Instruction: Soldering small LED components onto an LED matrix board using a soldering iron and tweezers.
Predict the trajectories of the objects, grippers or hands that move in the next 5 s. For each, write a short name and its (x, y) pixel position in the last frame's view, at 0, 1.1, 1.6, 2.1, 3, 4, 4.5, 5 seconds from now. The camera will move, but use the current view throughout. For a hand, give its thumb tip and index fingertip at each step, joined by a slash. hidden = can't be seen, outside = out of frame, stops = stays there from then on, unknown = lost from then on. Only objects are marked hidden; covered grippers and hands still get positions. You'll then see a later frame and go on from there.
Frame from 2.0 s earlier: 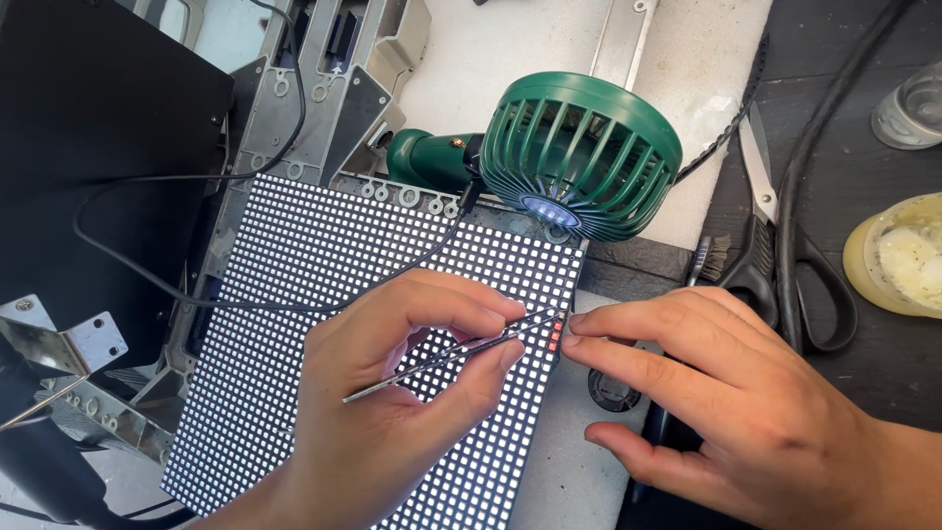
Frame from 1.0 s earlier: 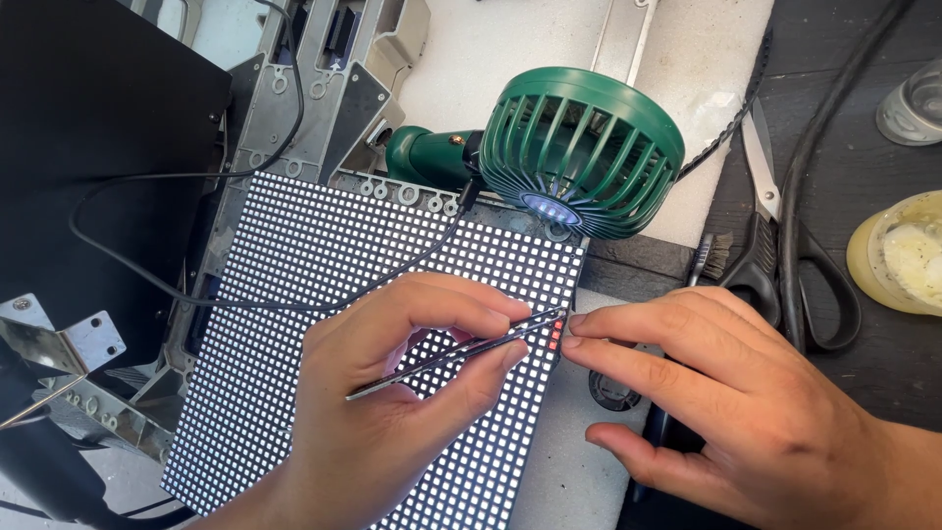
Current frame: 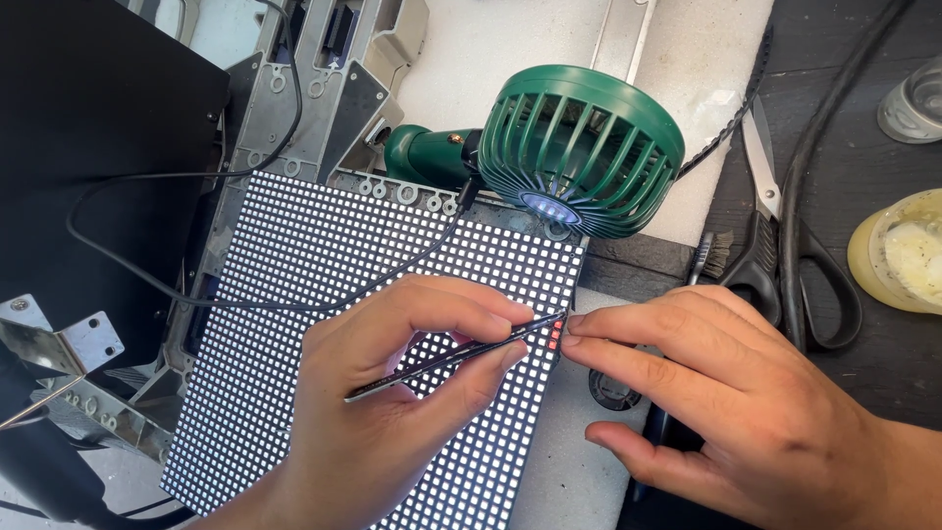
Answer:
black tweezers: (449, 358) (275, 291) (292, 342) (315, 342) (332, 346) stops
soldering iron: hidden hidden outside outside outside outside (317, 386) (471, 440)
blue solder wire spool: hidden hidden (729, 462) (729, 462) (756, 335) (677, 440) (690, 396) (671, 377)
left hand: (518, 354)/(515, 328) (254, 411)/(205, 335) (250, 467)/(193, 433) (243, 477)/(224, 464) outside unknown
right hand: (592, 434)/(569, 345) outside unknown

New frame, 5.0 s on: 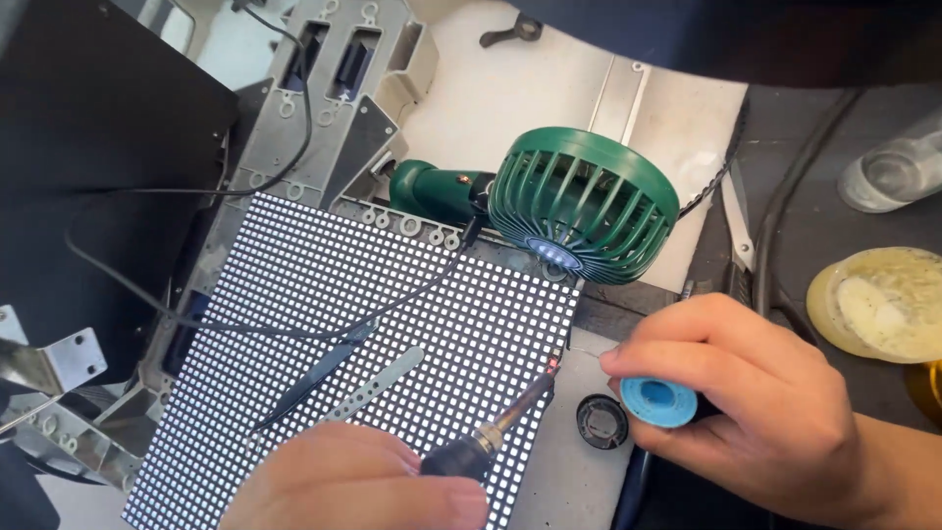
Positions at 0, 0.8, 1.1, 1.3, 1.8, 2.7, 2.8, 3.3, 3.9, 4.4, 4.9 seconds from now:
soldering iron: (456, 459) (441, 473) (439, 464) (429, 444) (409, 434) (408, 428) (407, 427) (414, 421) stops
left hand: outside/(469, 516) outside/(458, 486) (462, 529)/(457, 468) (398, 488)/(445, 445) (335, 479)/(372, 430) (343, 484)/(355, 454) (337, 476)/(340, 452) (343, 476)/(348, 452) (347, 485)/(342, 455) (352, 483)/(347, 452) (352, 480)/(350, 453)

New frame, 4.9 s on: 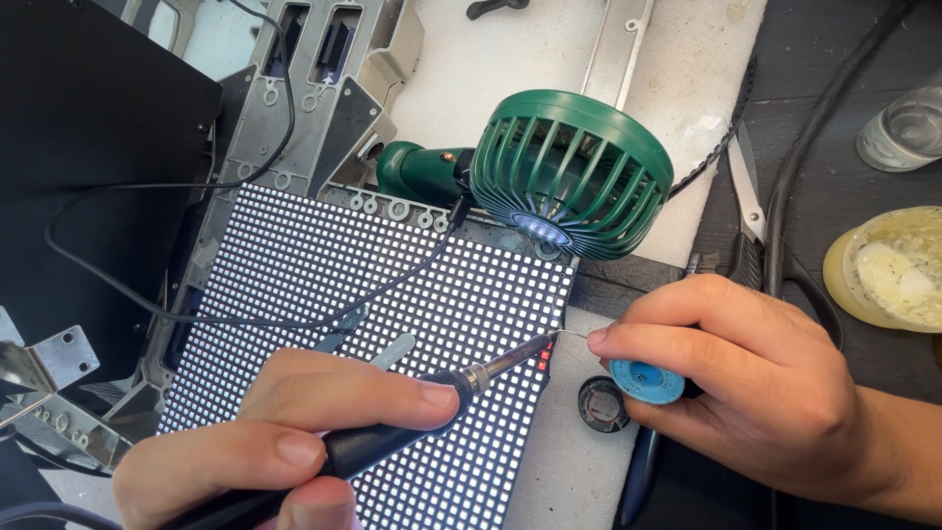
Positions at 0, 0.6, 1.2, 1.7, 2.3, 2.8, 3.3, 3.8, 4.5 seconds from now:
blue solder wire spool: (646, 380) (656, 386) (656, 392) (654, 392) (652, 392) (651, 391) (657, 392) (657, 392) (664, 410)
left hand: (310, 479)/(308, 450) (313, 481)/(317, 450) (318, 480)/(320, 454) (327, 487)/(319, 454) (327, 483)/(320, 459) (330, 486)/(323, 460) (325, 486)/(315, 459) (325, 487)/(318, 459) (336, 484)/(321, 460)
right hand: (611, 375)/(602, 340) (615, 382)/(609, 348) (622, 379)/(609, 354) (619, 383)/(606, 352) (619, 383)/(606, 352) (616, 383)/(604, 352) (618, 389)/(607, 352) (620, 390)/(607, 357) (618, 409)/(607, 372)

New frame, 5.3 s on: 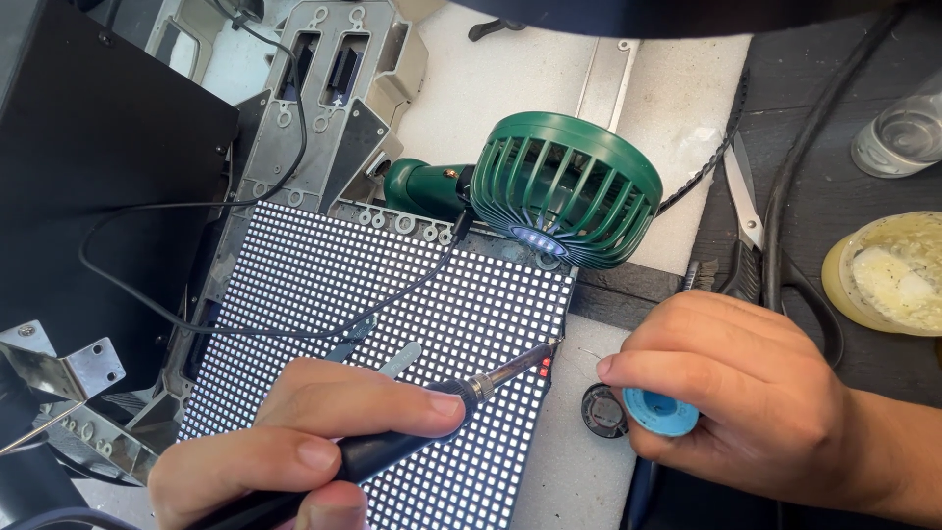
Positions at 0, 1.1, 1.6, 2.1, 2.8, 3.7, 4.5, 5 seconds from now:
soldering iron: (418, 418) (416, 422) (412, 425) (417, 422) (424, 421) (412, 429) outside outside
blue solder wire spool: (661, 408) (672, 403) (673, 403) (672, 404) (673, 404) (672, 402) (706, 357) (737, 438)
left hand: (334, 486)/(324, 458) (328, 481)/(321, 457) (327, 486)/(316, 458) (333, 483)/(323, 459) (341, 479)/(328, 459) (325, 492)/(316, 470) outside unknown
right hand: (617, 386)/(609, 368) (628, 391)/(616, 372) (628, 391)/(617, 371) (628, 391)/(617, 372) (626, 395)/(615, 370) (623, 390)/(617, 373) (699, 444)/(684, 406) outside

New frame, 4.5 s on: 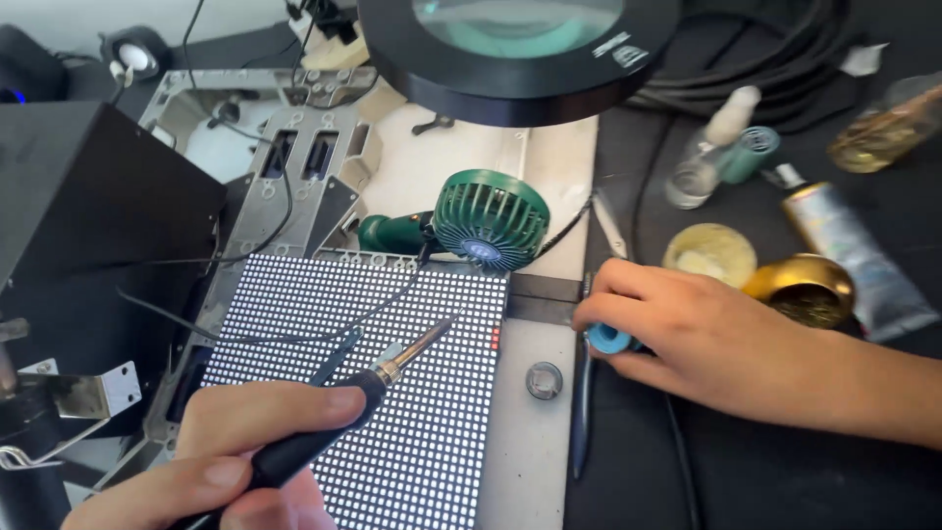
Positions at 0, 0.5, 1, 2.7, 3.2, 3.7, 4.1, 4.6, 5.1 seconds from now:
black tweezers: (333, 362) (333, 362) (333, 362) (333, 362) (333, 362) (340, 355) (277, 386) (416, 321) (431, 309)
soldering iron: (316, 430) (569, 517) outside hidden hidden outside (671, 501) (622, 405) (611, 416)
blue solder wire spool: (608, 337) (634, 407) stops
gold tip cleaner pot with brass wool: (802, 294) (802, 294) (785, 378) (757, 342) stops
right hand: (596, 354)/(584, 333) (690, 462)/(665, 387) (800, 449)/(831, 353) unknown

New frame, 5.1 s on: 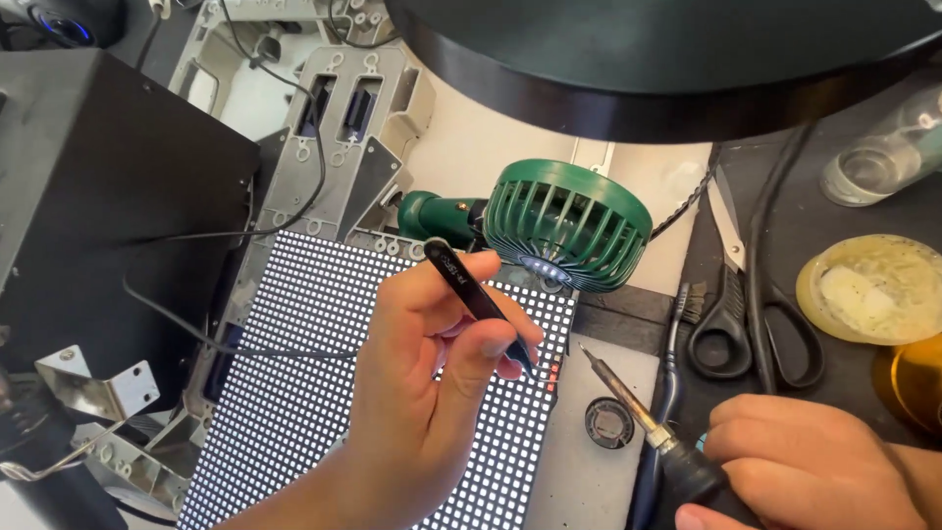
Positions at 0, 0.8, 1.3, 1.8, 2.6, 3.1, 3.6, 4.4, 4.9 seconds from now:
black tweezers: (478, 302) (473, 304) (487, 305) (495, 310) (497, 312) (495, 314) (501, 313) (503, 312) (510, 315)
soldering iron: (704, 489) (686, 485) (709, 484) (693, 488) (683, 487) (680, 491) (680, 492) (673, 491) (670, 488)
left hand: (483, 334)/(487, 272) (496, 342)/(501, 309) (502, 347)/(507, 304) (514, 346)/(517, 305) (520, 345)/(524, 311) (524, 343)/(523, 300) (531, 344)/(530, 303) (531, 341)/(533, 301) (534, 340)/(545, 302)
right hand: (677, 516)/(769, 500) (719, 491)/(752, 484) (744, 486)/(753, 493) (743, 464)/(766, 489) (731, 459)/(754, 492) (728, 456)/(748, 500) (749, 448)/(741, 434) (746, 439)/(751, 468) (738, 461)/(742, 493)

